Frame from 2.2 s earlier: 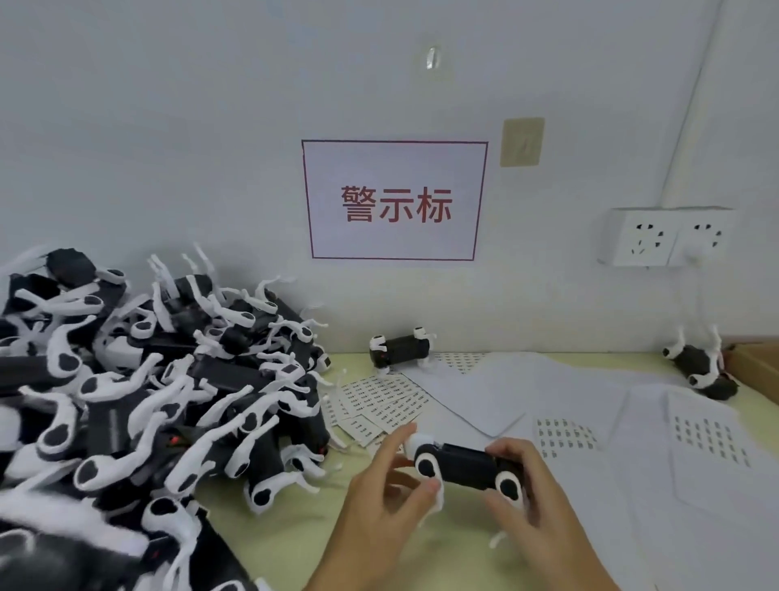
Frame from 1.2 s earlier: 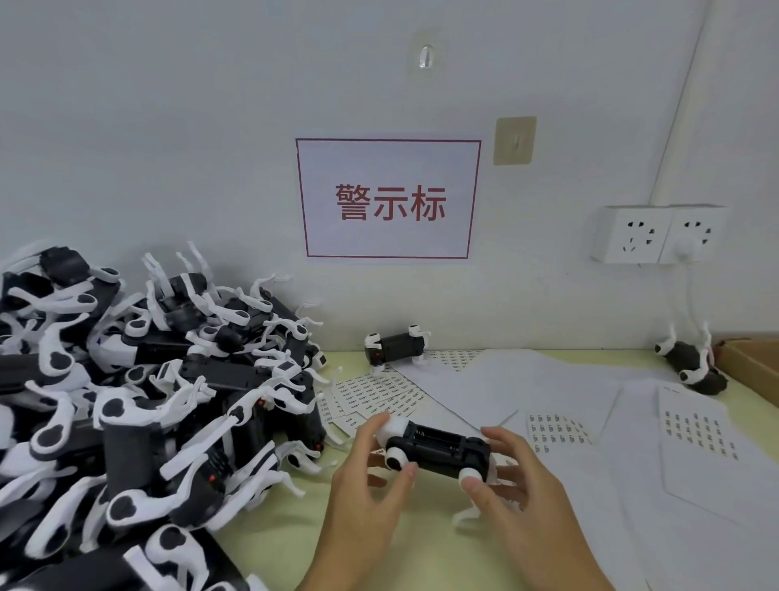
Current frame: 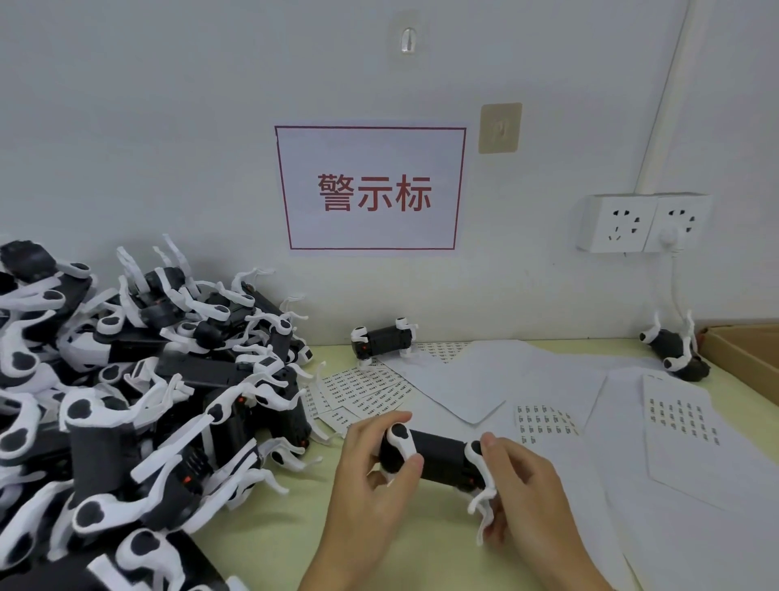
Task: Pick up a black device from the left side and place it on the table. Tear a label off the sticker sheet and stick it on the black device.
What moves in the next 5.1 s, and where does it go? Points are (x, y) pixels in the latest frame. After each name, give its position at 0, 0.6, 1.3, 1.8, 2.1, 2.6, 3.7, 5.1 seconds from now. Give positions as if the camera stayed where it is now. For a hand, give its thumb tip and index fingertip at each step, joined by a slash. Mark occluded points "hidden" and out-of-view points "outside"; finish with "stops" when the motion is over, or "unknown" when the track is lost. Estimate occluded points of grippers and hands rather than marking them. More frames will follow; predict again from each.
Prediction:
black toy robot dog with white legs: (436, 459) (393, 442) (381, 441) stops
long white sticker sheet: (565, 481) (565, 481) (502, 479) (479, 495) (479, 495) (483, 490) (479, 497) (582, 503)
small white label: hidden hidden hidden hidden hidden (449, 454) (448, 471) (416, 451)
left hand: (419, 461)/(417, 422) (386, 453)/(383, 444) (461, 475)/(466, 465) (449, 468)/(438, 448) (445, 466)/(452, 458) (448, 464)/(450, 460) (440, 476)/(454, 482) (412, 455)/(425, 468)
right hand: (483, 434)/(484, 487) (537, 435)/(544, 400) (500, 460)/(526, 395) (451, 495)/(443, 472) (447, 487)/(456, 469) (459, 475)/(455, 468) (458, 477)/(457, 492) (434, 510)/(405, 455)

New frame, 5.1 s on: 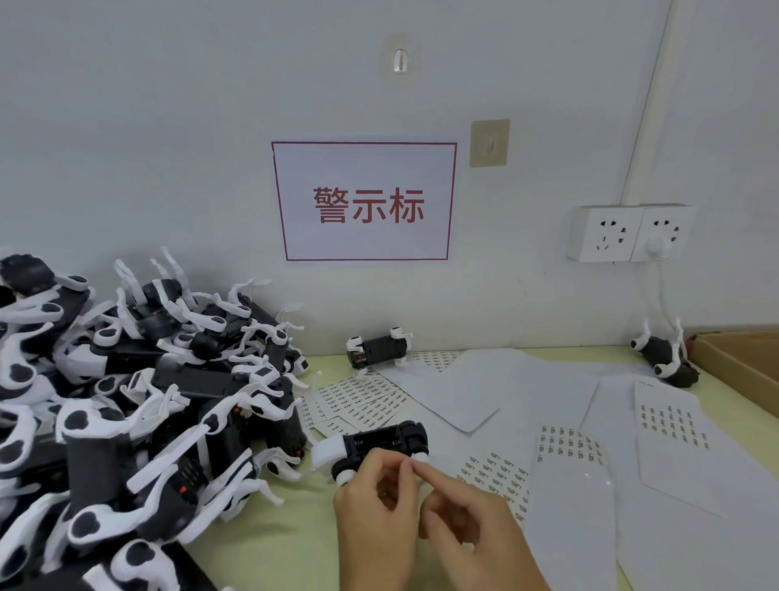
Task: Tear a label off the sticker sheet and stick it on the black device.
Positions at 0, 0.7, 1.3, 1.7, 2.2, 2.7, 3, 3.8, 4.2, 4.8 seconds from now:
black toy robot dog with white legs: (375, 447) (375, 447) (375, 447) (375, 447) (375, 447) (375, 447) (375, 447) (375, 439) (393, 455) (407, 482)
small white label: (410, 458) (442, 468) (437, 480) (440, 478) (436, 465) (439, 474) (442, 477) (460, 466) (473, 454) (470, 462)
left hand: (407, 463)/(419, 475) (433, 480)/(442, 477) (432, 478)/(439, 494) (434, 478)/(444, 487) (431, 466)/(439, 477) (433, 475)/(437, 490) (434, 480)/(438, 494) (391, 457)/(361, 447) (410, 452)/(382, 439) (428, 472)/(404, 421)
right hand: (428, 518)/(400, 462) (452, 487)/(437, 483) (437, 499)/(430, 493) (442, 484)/(438, 493) (441, 478)/(427, 468) (449, 480)/(441, 479) (447, 480)/(443, 489) (456, 474)/(459, 472) (474, 456)/(472, 462) (471, 460)/(474, 474)

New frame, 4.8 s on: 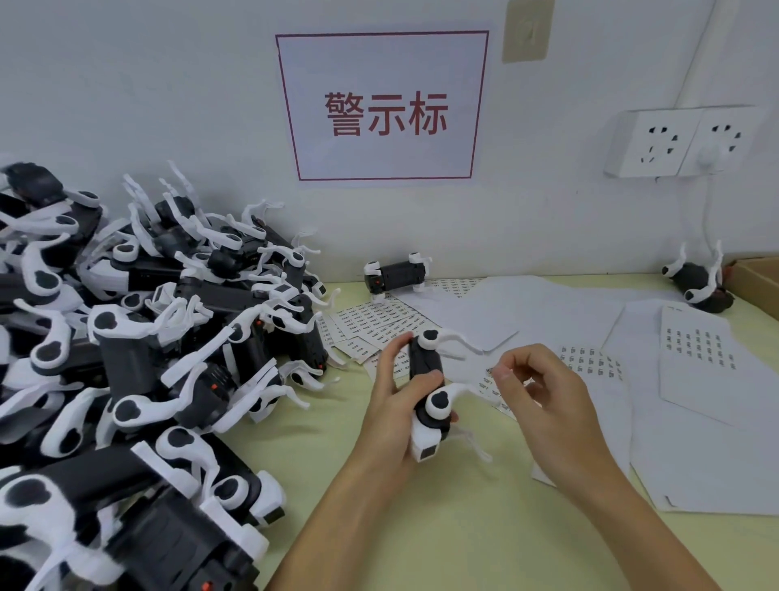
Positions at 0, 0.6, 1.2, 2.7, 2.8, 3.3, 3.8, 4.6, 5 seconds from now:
black toy robot dog with white legs: (427, 390) (445, 400) (449, 401) (451, 404) stops
small white label: (492, 370) (466, 368) (469, 384) stops
left hand: (448, 381)/(424, 335) (466, 398)/(459, 338) (469, 402)/(471, 347) (480, 396)/(471, 340) (481, 398)/(470, 340) (478, 391)/(471, 341) (471, 393)/(470, 348) stops
right hand: (492, 369)/(495, 381) (469, 362)/(470, 370) (478, 380)/(475, 390) (482, 378)/(470, 389) (484, 377)/(470, 389) (485, 376)/(471, 386) (479, 377)/(467, 388) (469, 377)/(472, 380) (471, 368)/(491, 336)

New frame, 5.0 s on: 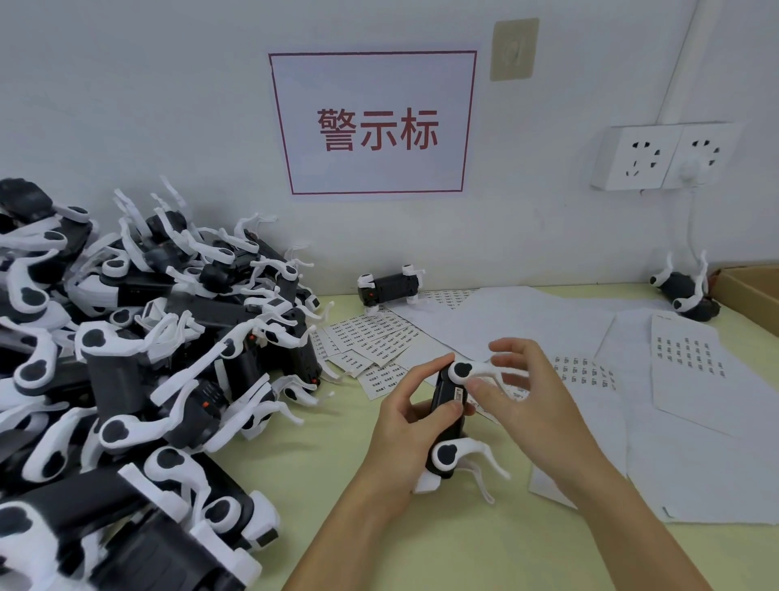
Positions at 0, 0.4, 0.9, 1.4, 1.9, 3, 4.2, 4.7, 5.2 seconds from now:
small white label: (459, 395) (458, 397) (455, 400) (453, 403) (450, 402) (439, 401) hidden hidden hidden
left hand: (463, 409)/(462, 362) (464, 412)/(460, 359) (463, 396)/(454, 359) (455, 416)/(454, 365) (457, 405)/(457, 369) (447, 402)/(455, 365) unknown
right hand: (466, 380)/(485, 348) (456, 394)/(450, 370) (457, 389)/(447, 375) (466, 379)/(453, 376) (470, 377)/(453, 376) (467, 379)/(461, 381) unknown

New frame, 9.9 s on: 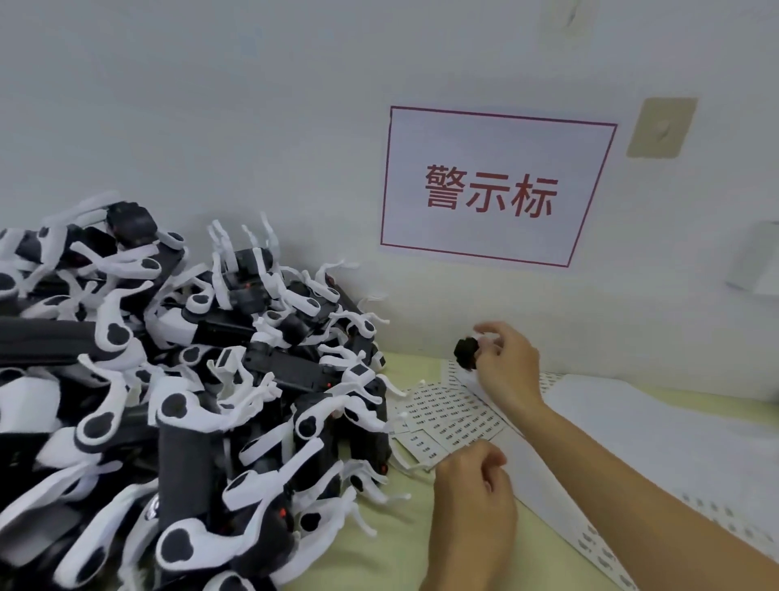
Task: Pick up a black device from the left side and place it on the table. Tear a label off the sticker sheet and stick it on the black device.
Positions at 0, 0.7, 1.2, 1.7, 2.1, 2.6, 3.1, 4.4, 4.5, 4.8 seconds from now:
long white sticker sheet: outside outside outside outside outside (776, 540) (767, 537) outside outside outside
black toy robot dog with white legs: (480, 353) (533, 446) (515, 441) stops
left hand: (483, 462)/(507, 458) (523, 436)/(487, 408) (535, 452)/(507, 411) (669, 517)/(666, 498) (686, 514)/(705, 517) (655, 486)/(677, 487) (656, 477)/(672, 489) (653, 474)/(679, 499) (658, 473)/(686, 504) (660, 484)/(678, 505)
right hand: (485, 339)/(473, 327) (611, 440)/(582, 428) (722, 526)/(731, 488) (719, 538)/(742, 467) (699, 510)/(749, 456) (683, 505)/(668, 495) (680, 502)/(672, 483) (700, 502)/(661, 494) (698, 495)/(661, 489) (706, 500)/(663, 492)

